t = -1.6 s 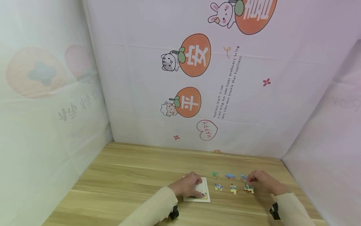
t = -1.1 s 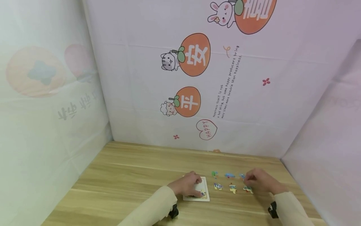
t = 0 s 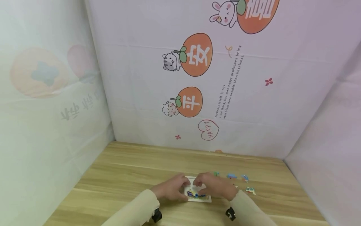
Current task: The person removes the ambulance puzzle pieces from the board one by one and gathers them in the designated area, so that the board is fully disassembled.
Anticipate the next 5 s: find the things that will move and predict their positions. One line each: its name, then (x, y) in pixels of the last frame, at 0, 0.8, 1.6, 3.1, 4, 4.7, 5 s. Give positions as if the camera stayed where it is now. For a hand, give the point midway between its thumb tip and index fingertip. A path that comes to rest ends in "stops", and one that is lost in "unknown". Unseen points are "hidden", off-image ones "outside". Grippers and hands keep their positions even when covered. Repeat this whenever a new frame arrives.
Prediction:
yellow puzzle piece with dark blue stripe: (190, 194) (190, 194) (191, 193) (223, 199) stops
right hand: (199, 191) (196, 195) (193, 190) (227, 194) (221, 193) (203, 195) (204, 196)

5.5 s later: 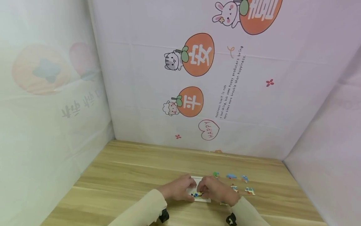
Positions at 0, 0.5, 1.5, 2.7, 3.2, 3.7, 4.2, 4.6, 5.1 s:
wide yellow puzzle piece with blue wheel: (197, 195) (196, 194) (217, 188) (237, 202) stops
right hand: (203, 196) (203, 195) (223, 185) (243, 199) (229, 193) (211, 191) (207, 194) (208, 192) (211, 189)

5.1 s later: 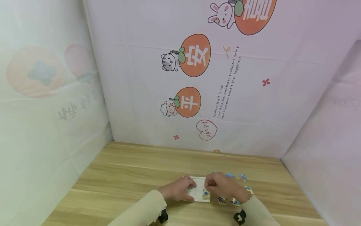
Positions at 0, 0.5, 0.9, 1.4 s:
yellow corner puzzle piece with blue wheel: (206, 194) (225, 191) (247, 190) (255, 201)
right hand: (210, 189) (228, 187) (250, 186) (258, 196)

